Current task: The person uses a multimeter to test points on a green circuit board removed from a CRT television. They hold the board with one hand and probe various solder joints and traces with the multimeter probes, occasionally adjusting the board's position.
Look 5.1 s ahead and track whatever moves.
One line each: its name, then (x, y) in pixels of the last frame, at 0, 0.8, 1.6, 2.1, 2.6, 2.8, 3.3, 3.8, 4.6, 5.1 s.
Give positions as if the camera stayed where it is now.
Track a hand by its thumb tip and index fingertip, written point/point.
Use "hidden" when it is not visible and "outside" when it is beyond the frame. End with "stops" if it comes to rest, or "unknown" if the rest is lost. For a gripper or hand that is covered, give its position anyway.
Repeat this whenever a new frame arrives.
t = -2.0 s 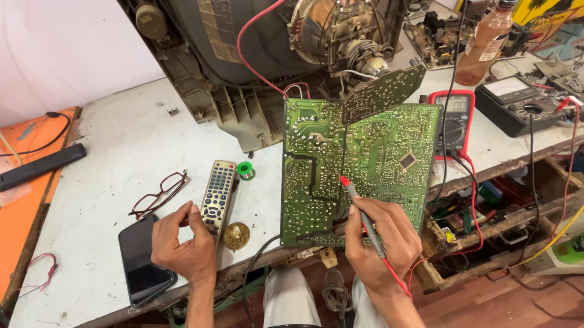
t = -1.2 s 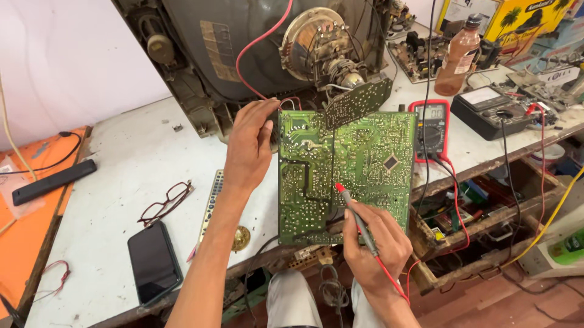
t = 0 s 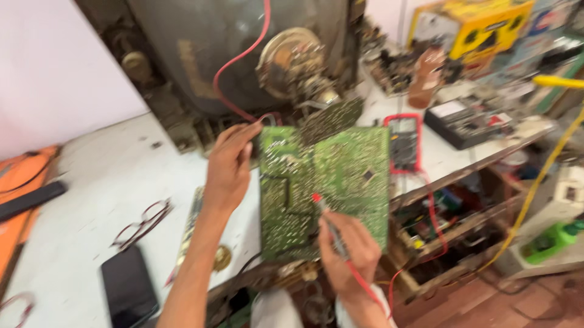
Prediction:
red and grey multimeter probe: (332, 230) (331, 231) (330, 231) (332, 230) (331, 229) (332, 229) (327, 229) (327, 232) (315, 218) (306, 212)
right hand: (324, 222)/(330, 213) (323, 223)/(327, 214) (322, 222)/(327, 215) (324, 221)/(328, 213) (324, 220)/(328, 212) (323, 220)/(328, 213) (317, 222)/(322, 213) (318, 221)/(323, 215) (306, 208)/(310, 200) (297, 205)/(300, 194)

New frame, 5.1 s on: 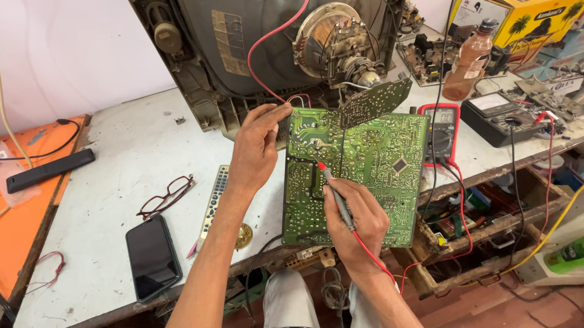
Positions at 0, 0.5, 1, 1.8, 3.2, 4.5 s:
green main circuit board: (354, 176) (354, 176) (354, 175) (345, 174) (365, 185) (369, 200)
red and grey multimeter probe: (338, 198) (336, 196) (336, 195) (392, 221) (481, 271) (497, 293)
left hand: (275, 129)/(290, 107) (274, 130)/(289, 108) (276, 126)/(292, 104) (255, 143)/(263, 121) (282, 252)/(283, 234) (272, 247)/(273, 232)
right hand: (329, 191)/(333, 180) (328, 189)/(331, 180) (328, 189)/(333, 178) (376, 205)/(380, 200) (451, 266)/(465, 245) (462, 286)/(479, 264)

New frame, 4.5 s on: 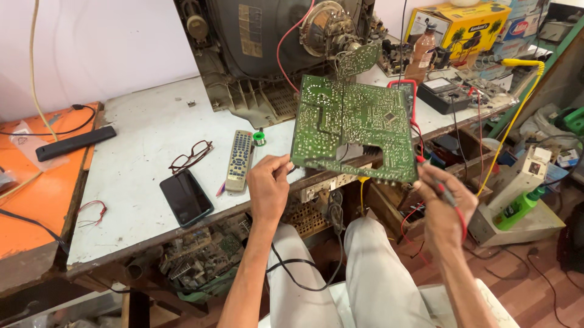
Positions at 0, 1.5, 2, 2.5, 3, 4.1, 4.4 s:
green main circuit board: (354, 127) (342, 128) (342, 120) (342, 117) (342, 116) (340, 116) (339, 122)
red and grey multimeter probe: (438, 182) (397, 181) (408, 177) (350, 148) (328, 135) (320, 128) (320, 127)
left hand: (287, 164)/(288, 153) (290, 181)/(288, 173) (290, 171)/(287, 167) (286, 164)/(285, 161) (286, 166)/(286, 160) (282, 168)/(283, 162) (281, 173)/(281, 167)
right hand: (417, 184)/(426, 166) (384, 181)/(391, 173) (402, 173)/(404, 165) (345, 140)/(346, 131) (321, 130)/(322, 118) (314, 124)/(316, 111) (314, 122)/(316, 109)

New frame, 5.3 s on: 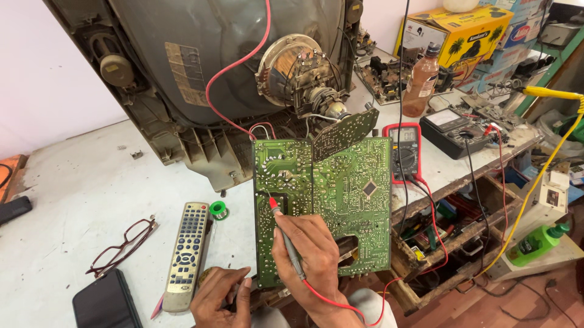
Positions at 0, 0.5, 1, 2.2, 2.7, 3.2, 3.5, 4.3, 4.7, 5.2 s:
red and grey multimeter probe: (287, 239) (299, 249) (386, 267) (368, 265) (370, 264) (370, 262) (370, 262) (370, 260) (371, 258) (364, 249)
left hand: (246, 278)/(246, 269) (246, 280)/(247, 269) (237, 254)/(236, 246) (242, 240)/(245, 222) stops
right hand: (278, 231)/(278, 215) (288, 239)/(290, 222) (373, 243)/(373, 237) (354, 248)/(356, 240) (355, 247)/(358, 239) (354, 247)/(357, 237) (355, 246)/(358, 236) (356, 244)/(358, 234) (356, 243)/(359, 233) (350, 234)/(351, 225)

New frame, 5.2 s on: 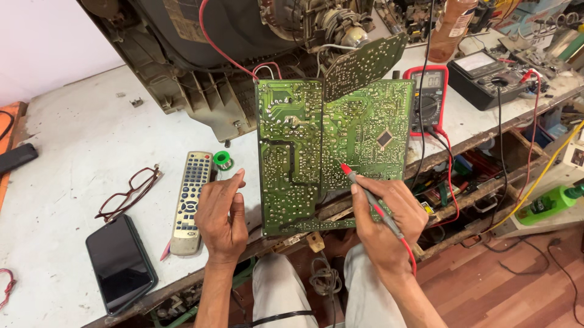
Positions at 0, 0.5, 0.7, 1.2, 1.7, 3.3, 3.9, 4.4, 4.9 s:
red and grey multimeter probe: (373, 201) (361, 204) (358, 202) (351, 197) (353, 201) outside (473, 118) (467, 119) (505, 126)
left hand: (239, 189)/(242, 170) (237, 191)/(241, 171) (237, 190)/(240, 171) (235, 189)/(239, 170) (236, 190)/(237, 171) (233, 185)/(236, 170) (234, 197)/(233, 179) (234, 198)/(233, 177) (238, 194)/(236, 174)
right hand: (358, 186)/(360, 176) (344, 189)/(348, 179) (342, 188)/(346, 177) (335, 185)/(340, 172) (335, 185)/(341, 174) outside (437, 128)/(462, 96) (432, 133)/(438, 107) (489, 117)/(500, 99)

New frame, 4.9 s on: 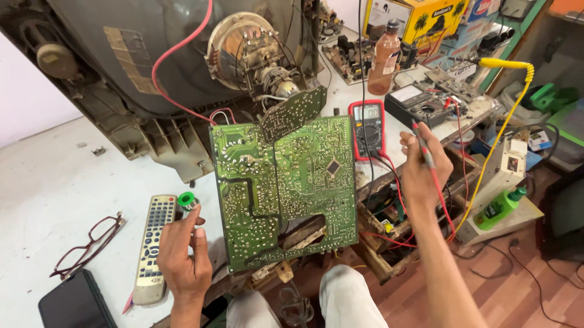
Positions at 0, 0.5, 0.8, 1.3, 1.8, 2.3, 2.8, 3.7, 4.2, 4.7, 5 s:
red and grey multimeter probe: (423, 147) (360, 225) (357, 227) (355, 228) (347, 232) (339, 242) (321, 245) (308, 228) (307, 234) stops
left hand: (200, 227)/(197, 208) (201, 226)/(198, 208) (200, 227)/(198, 208) (200, 227)/(198, 209) (199, 226)/(198, 207) (197, 225)/(196, 207) (197, 223)/(196, 203) (191, 217)/(191, 201) stops
right hand: (410, 140)/(417, 125) (344, 204)/(345, 190) (343, 206)/(343, 192) (341, 208)/(340, 195) (333, 212)/(331, 200) (324, 221)/(324, 207) (303, 225)/(304, 215) (291, 215)/(293, 201) stops

